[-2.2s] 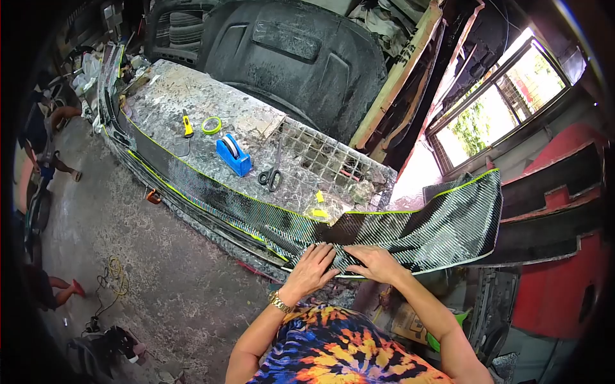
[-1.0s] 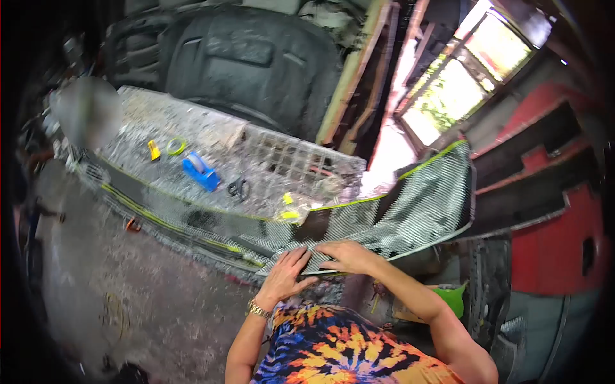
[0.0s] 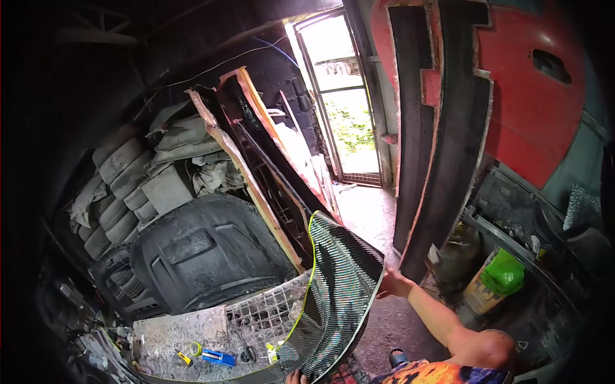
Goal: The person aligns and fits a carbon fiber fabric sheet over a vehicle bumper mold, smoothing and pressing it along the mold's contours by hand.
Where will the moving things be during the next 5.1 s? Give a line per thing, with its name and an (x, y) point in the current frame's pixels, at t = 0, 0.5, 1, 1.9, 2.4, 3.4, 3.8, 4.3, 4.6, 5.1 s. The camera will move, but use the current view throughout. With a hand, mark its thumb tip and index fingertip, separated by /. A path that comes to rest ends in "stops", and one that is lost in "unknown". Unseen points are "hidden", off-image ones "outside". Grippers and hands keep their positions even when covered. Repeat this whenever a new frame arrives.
carbon fiber fabric sheet: (332, 307) (326, 313) (338, 291) (340, 303) (329, 316) (326, 318) (328, 316) stops
left hand: (306, 376)/(299, 368) (300, 378)/(297, 375) (303, 377)/(299, 373) (307, 374)/(298, 370) outside/(299, 369) outside/(298, 373) outside/(297, 374) outside/(295, 373) outside/(296, 372) outside/(295, 370)
right hand: (385, 259)/(370, 288) (382, 288)/(378, 261) (364, 232)/(357, 215) (349, 326)/(339, 305) (295, 341)/(293, 330) (302, 356)/(306, 351) (302, 358)/(305, 352) (302, 353)/(306, 346) stops

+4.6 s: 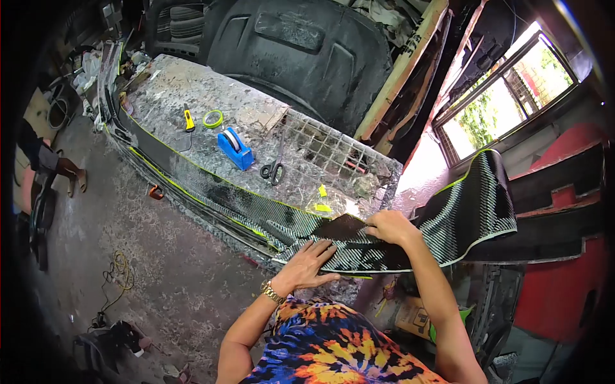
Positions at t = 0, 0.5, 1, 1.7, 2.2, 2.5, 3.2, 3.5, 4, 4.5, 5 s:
carbon fiber fabric sheet: (432, 233) (434, 236) (434, 237) (419, 241) (418, 242) (419, 242) (418, 243) (418, 244) (418, 244) (421, 243) (427, 239)
right hand: (366, 232)/(369, 227) (368, 230)/(370, 224) (368, 234)/(375, 217) (357, 280)/(357, 249) (358, 282)/(352, 255) stops

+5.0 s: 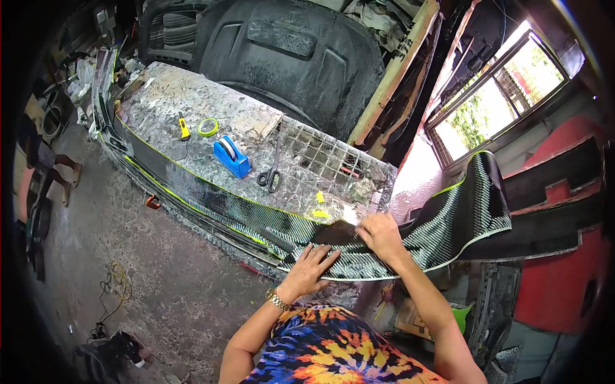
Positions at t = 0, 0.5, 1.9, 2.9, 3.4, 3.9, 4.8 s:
left hand: (327, 281)/(338, 250) (327, 281)/(339, 250) (326, 281)/(338, 250) (326, 281)/(337, 249) (327, 281)/(337, 250) (326, 280)/(337, 249) (342, 282)/(342, 248)
right hand: (358, 234)/(362, 226) (360, 246)/(365, 243) (352, 266)/(351, 250) (355, 232)/(363, 230) (354, 230)/(363, 226) (347, 265)/(348, 247) (354, 267)/(354, 250)

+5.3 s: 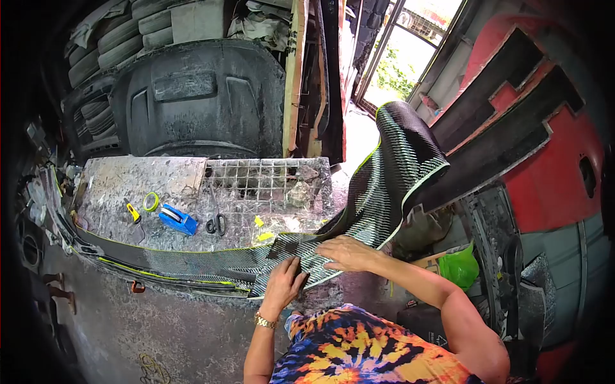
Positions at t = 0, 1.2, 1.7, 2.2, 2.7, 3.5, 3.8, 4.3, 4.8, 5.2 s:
left hand: (305, 275)/(297, 258) (321, 277)/(313, 253) (314, 287)/(310, 251) (301, 285)/(305, 254) (298, 283)/(307, 257) (300, 283)/(309, 260) (309, 286)/(306, 256) stops
right hand: (325, 268)/(317, 250) (339, 271)/(322, 249) (341, 265)/(322, 253) (339, 260)/(322, 250) (336, 272)/(322, 254) (322, 277)/(317, 252) (309, 270)/(302, 246) (307, 257)/(307, 253) (296, 244)/(298, 237) (296, 243)/(301, 236)

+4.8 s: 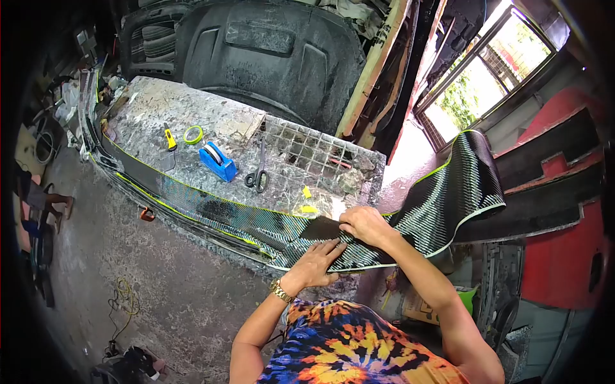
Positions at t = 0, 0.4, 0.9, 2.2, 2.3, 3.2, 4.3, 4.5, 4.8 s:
carbon fiber fabric sheet: (413, 228) (414, 227) (417, 225) (410, 224) (414, 224) (420, 214) (419, 224) (421, 224) (422, 218)
right hand: (342, 228)/(346, 222) (342, 227)/(348, 222) (345, 226)/(348, 216) (372, 261)/(375, 242) (374, 260)/(374, 239) (397, 242)/(395, 230) (419, 206)/(419, 194) (415, 202)/(417, 191) (377, 233)/(375, 231)

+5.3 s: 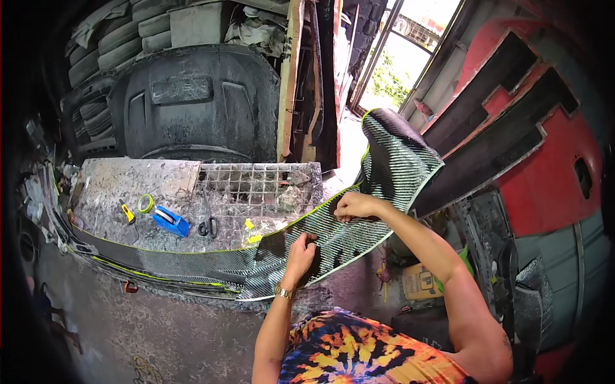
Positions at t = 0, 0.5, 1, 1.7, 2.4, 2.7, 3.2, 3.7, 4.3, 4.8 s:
left hand: (311, 244)/(313, 238) (312, 246)/(315, 240) (322, 252)/(323, 242) (328, 277)/(321, 244) (326, 279)/(320, 249) (266, 256)/(253, 242) (271, 255)/(264, 245) (272, 258)/(266, 253) (269, 260)/(262, 255) (269, 261)/(262, 258)
right hand: (334, 214)/(339, 219) (334, 255)/(331, 243) (336, 258)/(337, 243) (341, 271)/(331, 240) (332, 259)/(333, 238) (311, 227)/(301, 206) (324, 243)/(323, 234) (317, 234)/(311, 222) stops

